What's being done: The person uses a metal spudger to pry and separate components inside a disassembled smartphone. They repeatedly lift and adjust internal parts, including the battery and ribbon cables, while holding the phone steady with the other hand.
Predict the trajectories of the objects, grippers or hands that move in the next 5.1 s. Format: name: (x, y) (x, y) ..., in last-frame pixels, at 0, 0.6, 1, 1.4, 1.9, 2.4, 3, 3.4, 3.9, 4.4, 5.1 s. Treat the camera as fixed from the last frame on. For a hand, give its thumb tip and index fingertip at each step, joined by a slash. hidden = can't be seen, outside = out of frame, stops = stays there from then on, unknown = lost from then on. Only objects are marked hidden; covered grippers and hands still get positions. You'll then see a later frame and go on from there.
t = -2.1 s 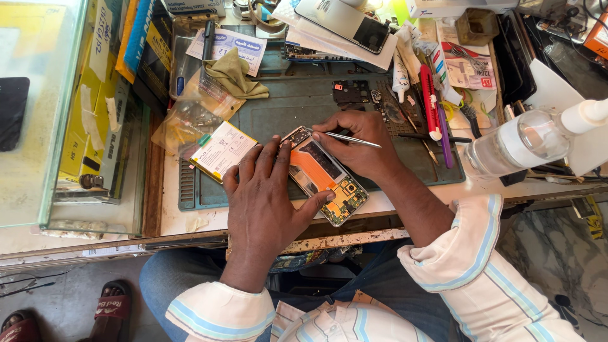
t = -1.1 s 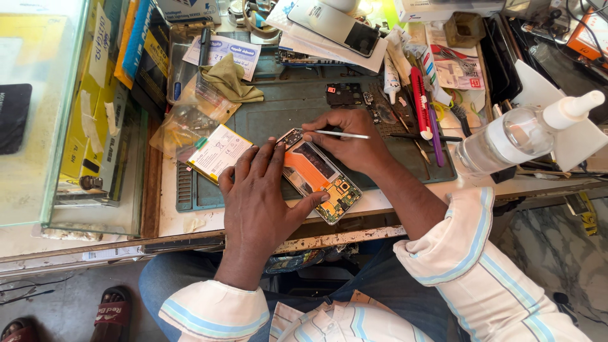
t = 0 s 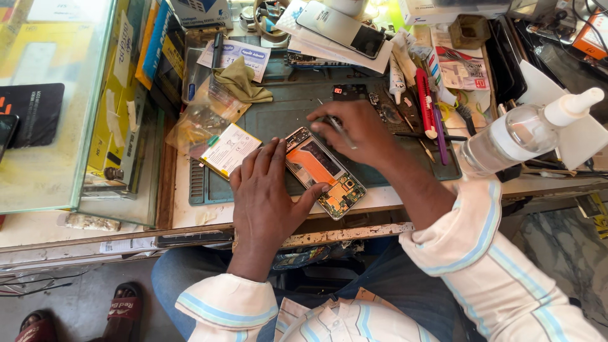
opened smartphone with orange ribbon cable: (322, 173) (319, 175) (318, 175) (318, 175) (319, 174) (319, 175) (319, 178) (330, 178) (332, 181) stops
metal tweezers: (339, 129) (308, 134) (315, 131) (317, 129) (324, 119) (310, 130) (431, 276) (424, 265) (432, 244) (473, 234) (447, 196)
left hand: (325, 188)/(276, 141) (322, 185)/(280, 143) (320, 187)/(283, 145) (319, 187)/(283, 145) (319, 188)/(283, 145) (322, 187)/(284, 144) (310, 179)/(282, 142) (314, 215)/(318, 151) (315, 206)/(350, 167) (335, 213)/(342, 164) (341, 214)/(339, 159)
right hand: (310, 127)/(309, 117) (307, 133)/(304, 117) (304, 133)/(306, 122) (306, 129)/(305, 119) (304, 127)/(307, 121) (292, 135)/(295, 122) (394, 270)/(402, 265) (396, 260)/(393, 251) (410, 232)/(402, 218) (436, 228)/(425, 216) (446, 196)/(427, 193)

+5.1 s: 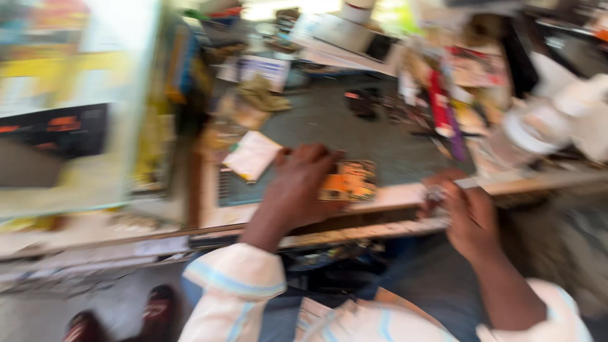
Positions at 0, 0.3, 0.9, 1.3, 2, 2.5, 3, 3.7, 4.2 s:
metal tweezers: (451, 188) (434, 147) (415, 165) (409, 164) (413, 159) stops
left hand: (344, 208)/(339, 155) (353, 210)/(332, 152) (351, 199)/(332, 154) stops
right hand: (449, 189)/(431, 186) (407, 157)/(407, 147) (388, 165)/(390, 156) (382, 166)/(382, 155) stops

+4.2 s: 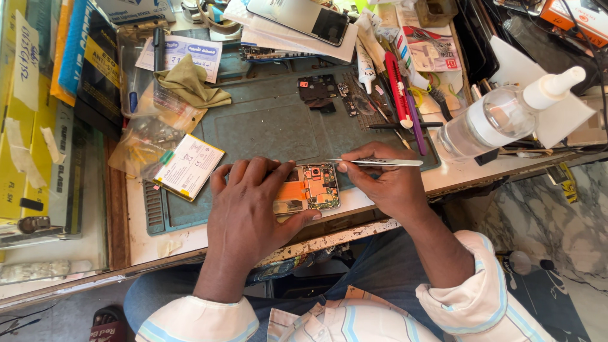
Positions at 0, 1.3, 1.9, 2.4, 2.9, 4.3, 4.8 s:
metal tweezers: (376, 161) (380, 169) (377, 170) (377, 173) (377, 177) (391, 182) (398, 196)
left hand: (316, 216)/(289, 164) (314, 216)/(285, 164) (314, 216)/(285, 164) (315, 217)/(285, 164) (316, 218)/(286, 165) (320, 210)/(300, 173) (358, 237)/(342, 238)
right hand: (345, 168)/(346, 160) (346, 173)/(348, 165) (345, 171)/(347, 166) (344, 174)/(349, 170) (344, 176)/(350, 174) (362, 192)/(370, 183) (377, 222)/(382, 207)

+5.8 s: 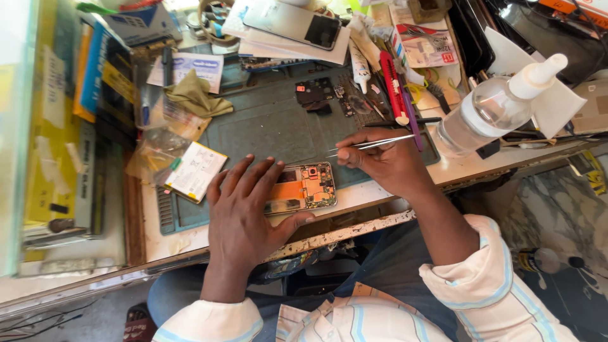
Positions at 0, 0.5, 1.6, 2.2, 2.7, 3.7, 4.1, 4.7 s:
metal tweezers: (371, 144) (375, 151) (373, 155) stops
right hand: (342, 154)/(340, 147) (343, 165)/(342, 157) (341, 167)/(339, 159) stops

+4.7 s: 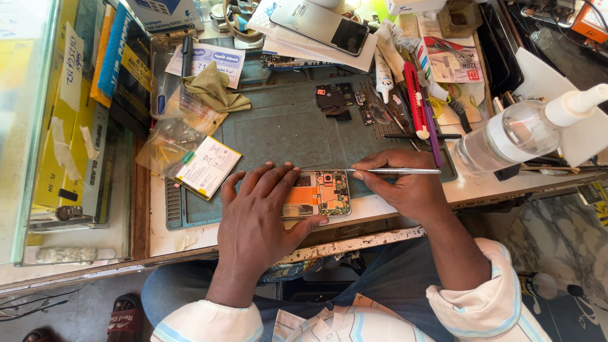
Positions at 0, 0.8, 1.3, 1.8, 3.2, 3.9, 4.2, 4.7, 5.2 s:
opened smartphone with orange ribbon cable: (299, 194) (300, 195) (301, 194) (300, 193) (297, 195) (296, 194) (296, 195) (294, 199) (371, 296)
metal tweezers: (393, 171) (393, 170) (390, 171) (388, 173) (387, 173) (386, 177) (398, 173) (410, 167) (416, 167)
left hand: (325, 220)/(294, 169) (324, 222)/(294, 171) (325, 220)/(294, 169) (325, 221)/(294, 170) (325, 225)/(291, 168) (323, 225)/(291, 169) (323, 225)/(291, 169) (318, 231)/(290, 171) (369, 309)/(361, 282)
right hand: (360, 177)/(359, 170) (358, 176)/(360, 169) (358, 177)/(358, 168) (356, 178)/(355, 168) (356, 176)/(355, 168) (353, 180)/(354, 171) (364, 176)/(364, 170) (380, 168)/(379, 159) (386, 164)/(385, 159)

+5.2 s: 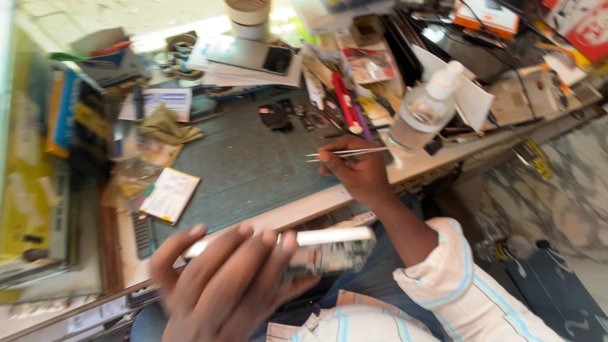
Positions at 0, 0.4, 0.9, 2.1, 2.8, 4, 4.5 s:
opened smartphone with orange ribbon cable: (295, 255) (268, 234) (254, 189) (252, 187) (260, 185) (259, 211) (255, 205)
metal tweezers: (350, 153) (354, 157) (386, 203) (375, 197) (304, 160) (331, 196) (352, 180)
left hand: (305, 271)/(282, 243) (298, 260)/(263, 204) (275, 210)/(248, 168) (295, 243)/(274, 256) (240, 223)/(226, 232) (238, 186)/(240, 174) (256, 174)/(262, 165)
right hand: (322, 156)/(323, 152) (328, 159)/(326, 160) (360, 201)/(355, 193) (350, 205)/(344, 197) (295, 209)/(281, 158) (301, 215)/(310, 200) (352, 177)/(327, 164)

